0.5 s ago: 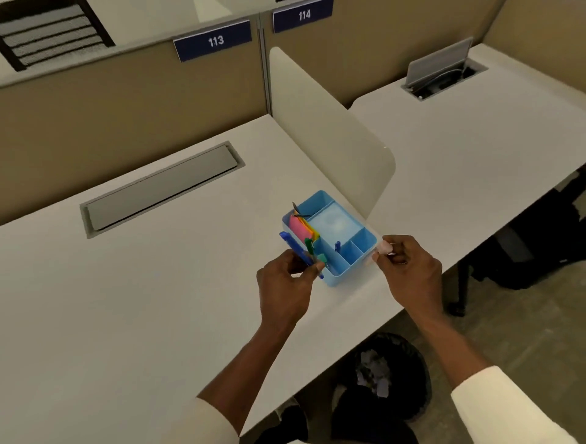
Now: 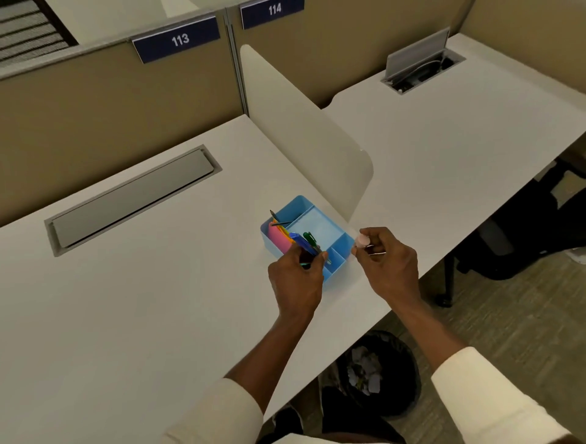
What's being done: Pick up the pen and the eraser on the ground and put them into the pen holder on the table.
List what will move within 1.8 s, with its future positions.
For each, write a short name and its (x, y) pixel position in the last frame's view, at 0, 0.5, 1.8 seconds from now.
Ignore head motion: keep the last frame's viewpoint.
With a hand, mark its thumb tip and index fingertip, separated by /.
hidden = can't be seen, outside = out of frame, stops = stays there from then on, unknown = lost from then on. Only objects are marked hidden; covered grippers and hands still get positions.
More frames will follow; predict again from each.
bunch of blue and green pens: (309, 246) (325, 251) (332, 245)
left hand: (324, 248)/(308, 244) (338, 253)/(323, 255) (326, 259)/(319, 264)
right hand: (354, 245)/(365, 234) (350, 244)/(358, 229) (343, 250)/(347, 240)

